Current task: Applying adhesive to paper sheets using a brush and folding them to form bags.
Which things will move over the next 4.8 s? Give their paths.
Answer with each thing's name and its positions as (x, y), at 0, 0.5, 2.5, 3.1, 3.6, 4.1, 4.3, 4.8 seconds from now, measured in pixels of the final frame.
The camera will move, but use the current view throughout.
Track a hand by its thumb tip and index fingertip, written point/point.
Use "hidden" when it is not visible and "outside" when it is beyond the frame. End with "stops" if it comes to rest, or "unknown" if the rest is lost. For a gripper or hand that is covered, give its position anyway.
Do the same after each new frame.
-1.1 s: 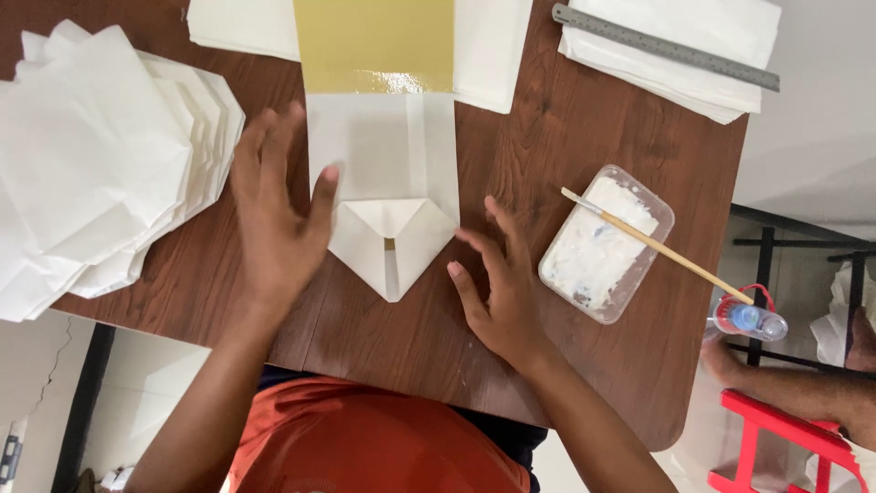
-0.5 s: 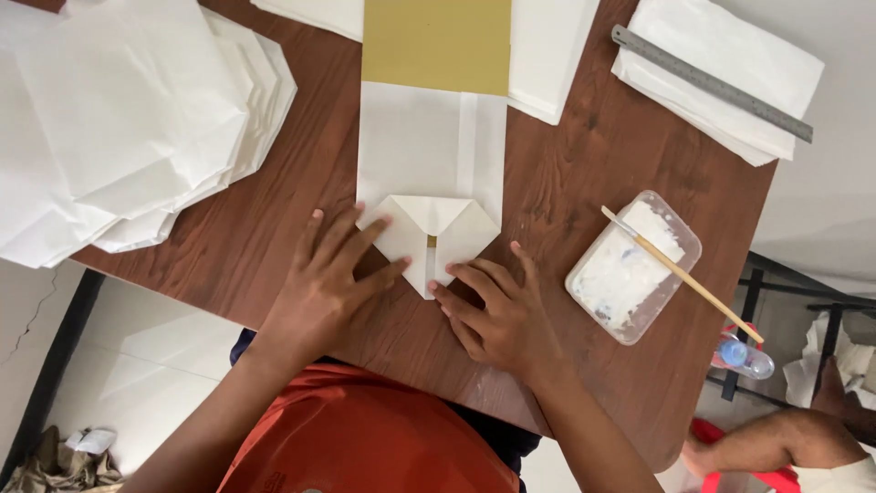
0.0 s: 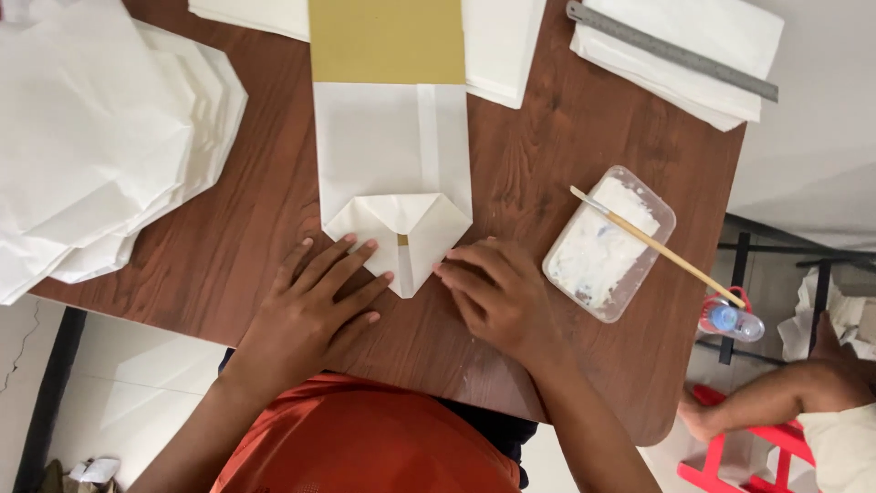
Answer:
wooden-handled glue brush: (657, 246) (657, 246) (626, 313) (520, 339) (518, 333) (526, 363) (549, 338) (803, 357)
left hand: (382, 312)/(389, 283) (413, 236)/(418, 203) (422, 222)/(412, 108) (427, 220)/(414, 110) (428, 221)/(416, 111) (426, 221)/(415, 111) (427, 221)/(414, 110) (431, 230)/(425, 119)
right hand: (446, 279)/(438, 274) (829, 323)/(836, 324) (673, 327)/(642, 344) (574, 374)/(559, 358) (550, 354)/(557, 350) (560, 381)/(552, 386) (590, 384)/(578, 366) (813, 383)/(781, 370)

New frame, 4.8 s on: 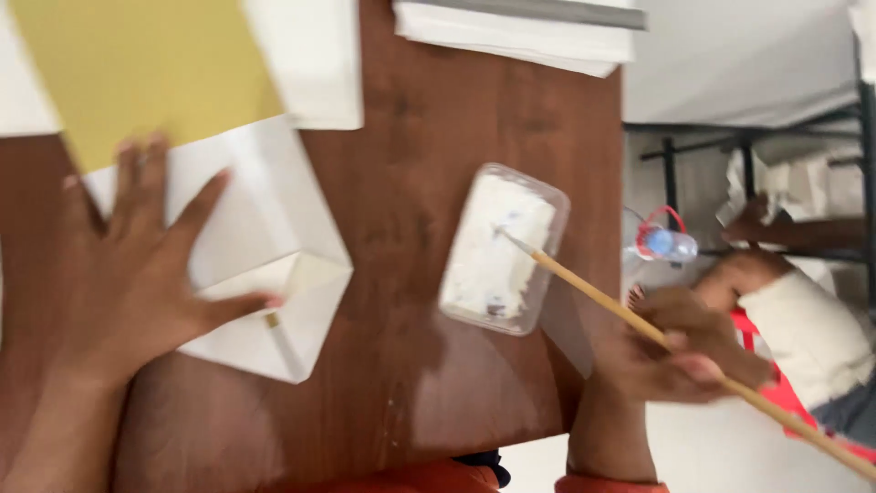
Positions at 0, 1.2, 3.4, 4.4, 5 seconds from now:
wooden-handled glue brush: (691, 356) (666, 325) (471, 399) (435, 413) (566, 370)
right hand: (711, 372)/(684, 349) (673, 325)/(644, 312) (518, 432)/(507, 411) (462, 445)/(456, 415) (597, 423)/(600, 399)

